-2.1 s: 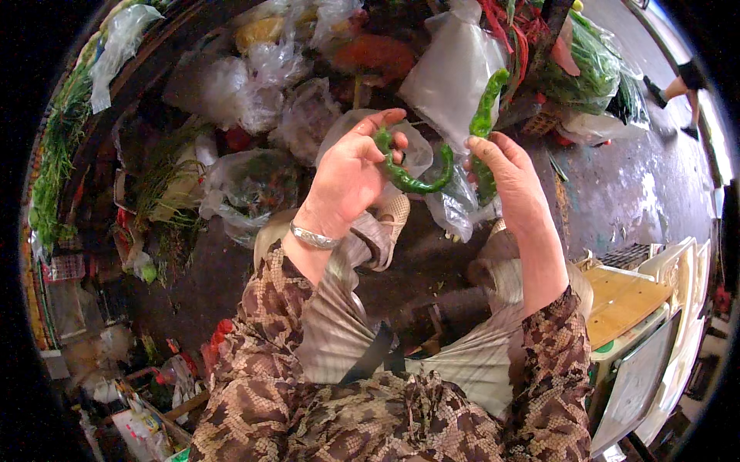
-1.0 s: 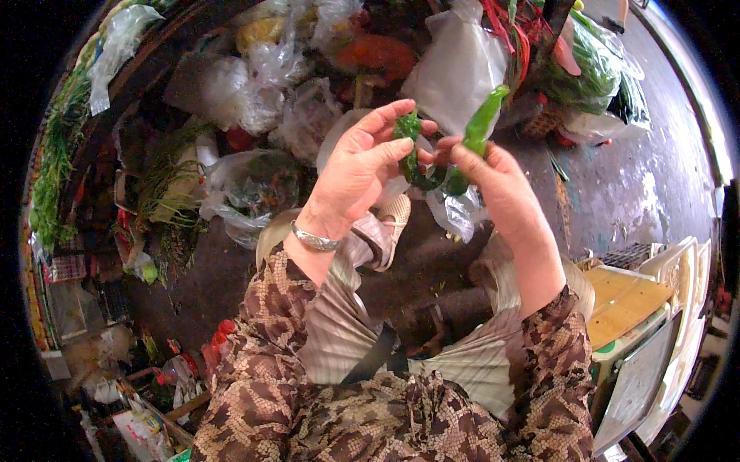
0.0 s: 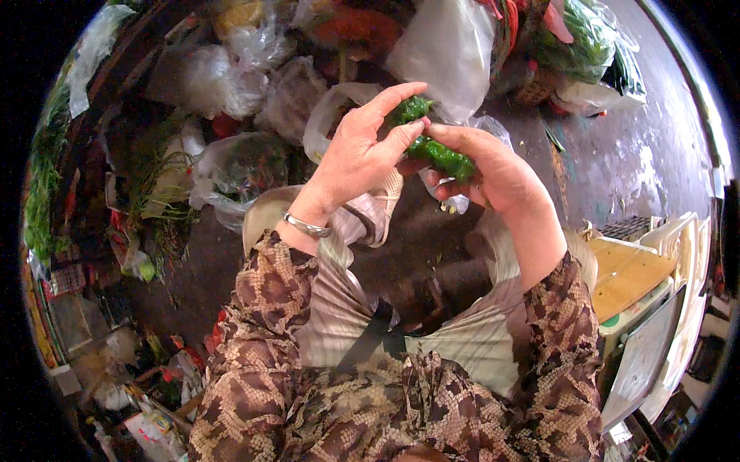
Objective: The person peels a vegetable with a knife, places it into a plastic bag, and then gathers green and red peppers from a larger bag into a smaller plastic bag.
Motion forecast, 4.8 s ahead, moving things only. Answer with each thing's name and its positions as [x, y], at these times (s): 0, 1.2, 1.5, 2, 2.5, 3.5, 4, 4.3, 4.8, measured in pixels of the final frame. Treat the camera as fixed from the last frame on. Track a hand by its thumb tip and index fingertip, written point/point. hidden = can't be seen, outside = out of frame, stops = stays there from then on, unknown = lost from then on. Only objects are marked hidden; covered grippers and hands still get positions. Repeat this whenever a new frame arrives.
curled green pepper: [409, 111] [377, 153] [371, 107] [396, 121] [418, 114] [329, 114] [335, 109] [333, 113] [330, 120]
long green pepper: [439, 156] [446, 116] [425, 133] [460, 119] [442, 139] [336, 147] [337, 147] [335, 150] [332, 155]
left hand: [417, 128]/[425, 91] [387, 97]/[398, 85] [397, 110]/[404, 99] [411, 126]/[422, 111] [434, 132]/[445, 103] [341, 95]/[360, 77] [342, 94]/[360, 78] unknown
right hand: [438, 131]/[416, 148] [482, 92]/[479, 102] [447, 109]/[445, 117] [470, 102]/[475, 101] [473, 135]/[471, 109] [445, 330]/[445, 327] [452, 328]/[450, 326] [449, 340]/[447, 337] [456, 361]/[456, 356]

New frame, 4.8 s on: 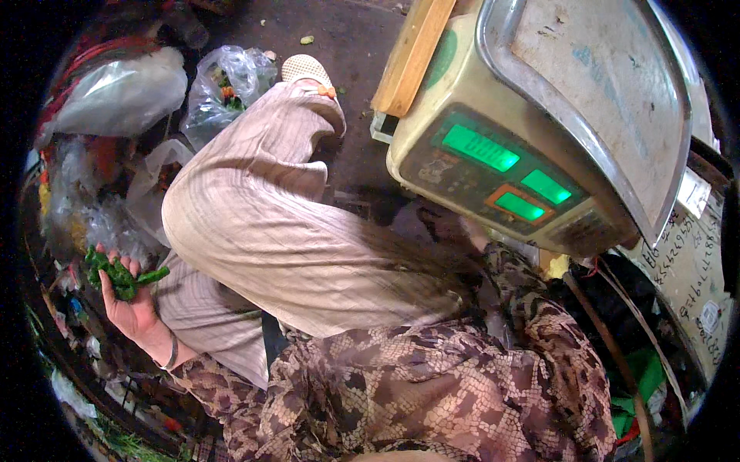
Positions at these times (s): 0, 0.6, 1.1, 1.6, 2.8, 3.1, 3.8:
curled green pepper: [117, 276] [120, 272] [128, 260] [141, 266] [131, 241] [122, 231] [122, 206]
long green pepper: [141, 278] [143, 275] [149, 261] [139, 258] [150, 246] [147, 230] hidden
left hand: [104, 272]/[102, 244] [106, 267]/[104, 244] [111, 259]/[109, 234] [118, 253]/[118, 230] [111, 248]/[102, 226] [117, 236]/[110, 220] [118, 232]/[113, 206]
right hand: [445, 226]/[442, 221] [452, 252]/[447, 244] [445, 256]/[437, 248] [431, 224]/[429, 215] [133, 250]/[116, 221] [155, 232]/[143, 207] [160, 209]/[149, 193]

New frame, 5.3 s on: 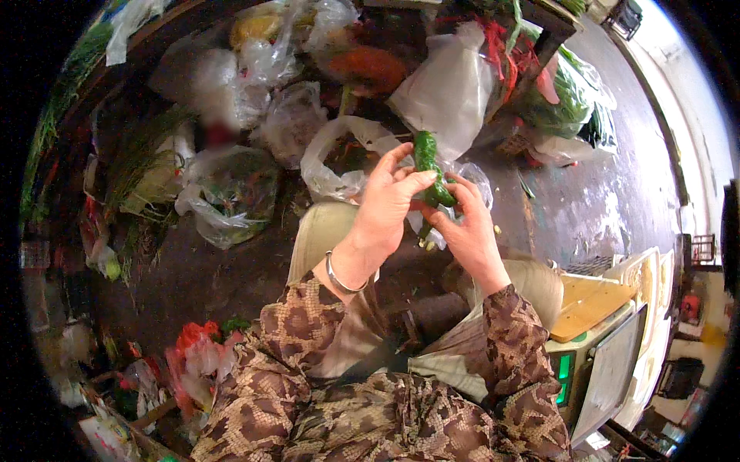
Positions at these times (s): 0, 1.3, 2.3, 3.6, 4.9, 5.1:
curled green pepper: [428, 167] [431, 169] [429, 160] [336, 111] hidden hidden
translucent white plastic bag of peppers: [347, 157] [347, 157] [347, 157] [347, 157] [354, 172] [355, 171]
left hand: [428, 173]/[418, 149] [436, 177]/[421, 146] [438, 175]/[417, 141] [340, 120]/[322, 87] [335, 192]/[310, 191] [338, 190]/[309, 186]
right hand: [428, 212]/[442, 189] [434, 213]/[445, 189] [439, 212]/[451, 176] [440, 217]/[450, 182] [426, 234]/[429, 208] [428, 238]/[430, 210]

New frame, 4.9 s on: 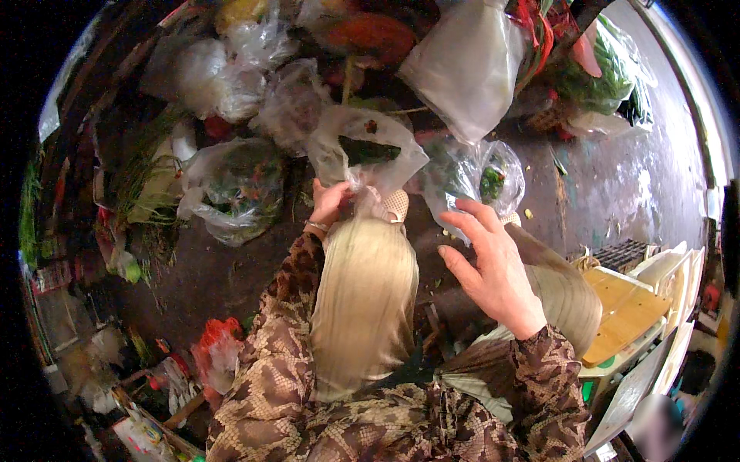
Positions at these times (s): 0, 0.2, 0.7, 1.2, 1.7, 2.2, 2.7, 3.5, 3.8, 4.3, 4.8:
translucent white plastic bag of peppers: [365, 152] [366, 152] [358, 165] [359, 167] [375, 115] [384, 113] [374, 108] [385, 124] [388, 125] [386, 121] [386, 112]
wavy red pepper: hidden hidden hidden hidden hidden [366, 120] [375, 121] [359, 143] [355, 154] [349, 169] [341, 149]
orange-red pepper: hidden hidden hidden hidden hidden [413, 112] hidden hidden hidden hidden [413, 84]
left hand: [346, 179]/[319, 177] [348, 177]/[317, 174] [327, 223]/[328, 215] [329, 225]/[334, 214] [323, 126]/[330, 113] [324, 144]/[326, 125] [364, 114]/[371, 105] [357, 151]/[367, 130] [362, 150]/[361, 141] [355, 145]/[353, 140] [335, 123]/[337, 113]
right hand: [447, 252]/[450, 218] [450, 257]/[452, 221] [437, 267]/[435, 226] [402, 147]/[410, 107] [426, 92]/[420, 90] [447, 104]/[441, 97] [402, 132]/[387, 118] [418, 129]/[408, 118] [419, 129]/[414, 121] [417, 101]/[420, 102] [419, 67]/[416, 62]

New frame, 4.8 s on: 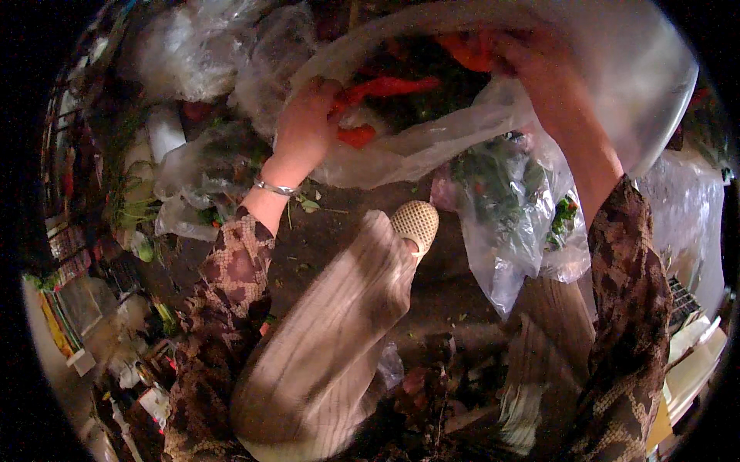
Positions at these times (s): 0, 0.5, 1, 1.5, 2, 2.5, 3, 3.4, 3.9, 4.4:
translucent white plastic bag of peppers: [414, 102] [417, 111] [417, 109] [415, 103] [410, 101] [413, 102] [373, 76] [373, 76] [373, 76] [409, 148]
long red pepper: [387, 87] [403, 80] [461, 70] [450, 68] [456, 96] [452, 113] [425, 145] [396, 181] [336, 162] [243, 96]
wavy red pepper: [353, 135] [366, 135] [379, 148] [385, 145] [390, 143] [396, 180] [383, 193] [372, 205] [356, 222] [314, 168]
orange-red pepper: [468, 51] [463, 84] [498, 85] [483, 87] [481, 75] [475, 96] [439, 133] [445, 114] [303, 135] [172, 121]
slender green pepper: hidden hidden hidden hidden hidden [382, 126] [380, 151] [379, 175] [377, 210] [305, 129]
left hand: [336, 106]/[338, 90] [361, 111]/[357, 93] [385, 133]/[380, 116] [431, 151]/[444, 141] [427, 166]/[437, 153] [393, 148]/[388, 117] [413, 222]/[416, 172] [414, 223]/[417, 173] [355, 178]/[359, 140] [224, 118]/[228, 93]
right hand: [481, 21]/[473, 10] [453, 92]/[447, 73] [490, 63]/[497, 62] [494, 58]/[493, 58] [526, 70]/[508, 58] [489, 105]/[471, 95] [406, 225]/[393, 208] [401, 202]/[379, 174] [475, 95]/[460, 13] [455, 169]/[449, 137]

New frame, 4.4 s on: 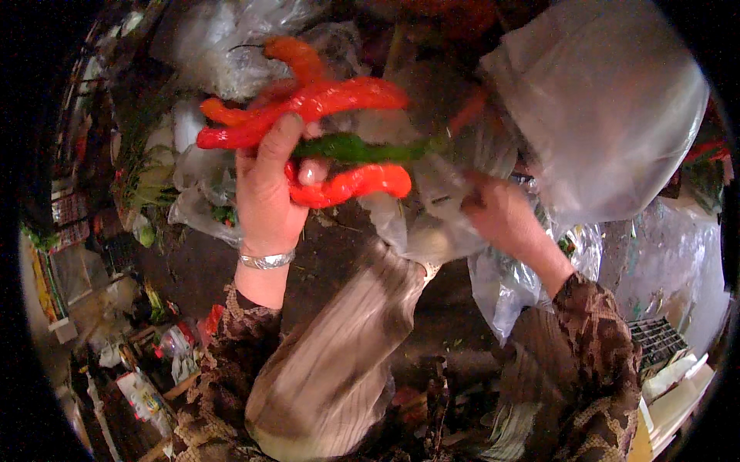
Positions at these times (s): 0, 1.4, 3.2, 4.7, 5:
translucent white plastic bag of peppers: [437, 179] [410, 204] [434, 189] stops
thin red pepper: hidden hidden [409, 168] [405, 178] [422, 187]
left hand: [288, 123]/[288, 99] [345, 208]/[328, 181] [356, 174]/[361, 160] [374, 184]/[380, 169] [366, 177]/[372, 168]
right hand: [472, 202]/[469, 172] [515, 231]/[507, 182] [447, 208]/[455, 193] [435, 159]/[432, 149] [456, 200]/[463, 194]

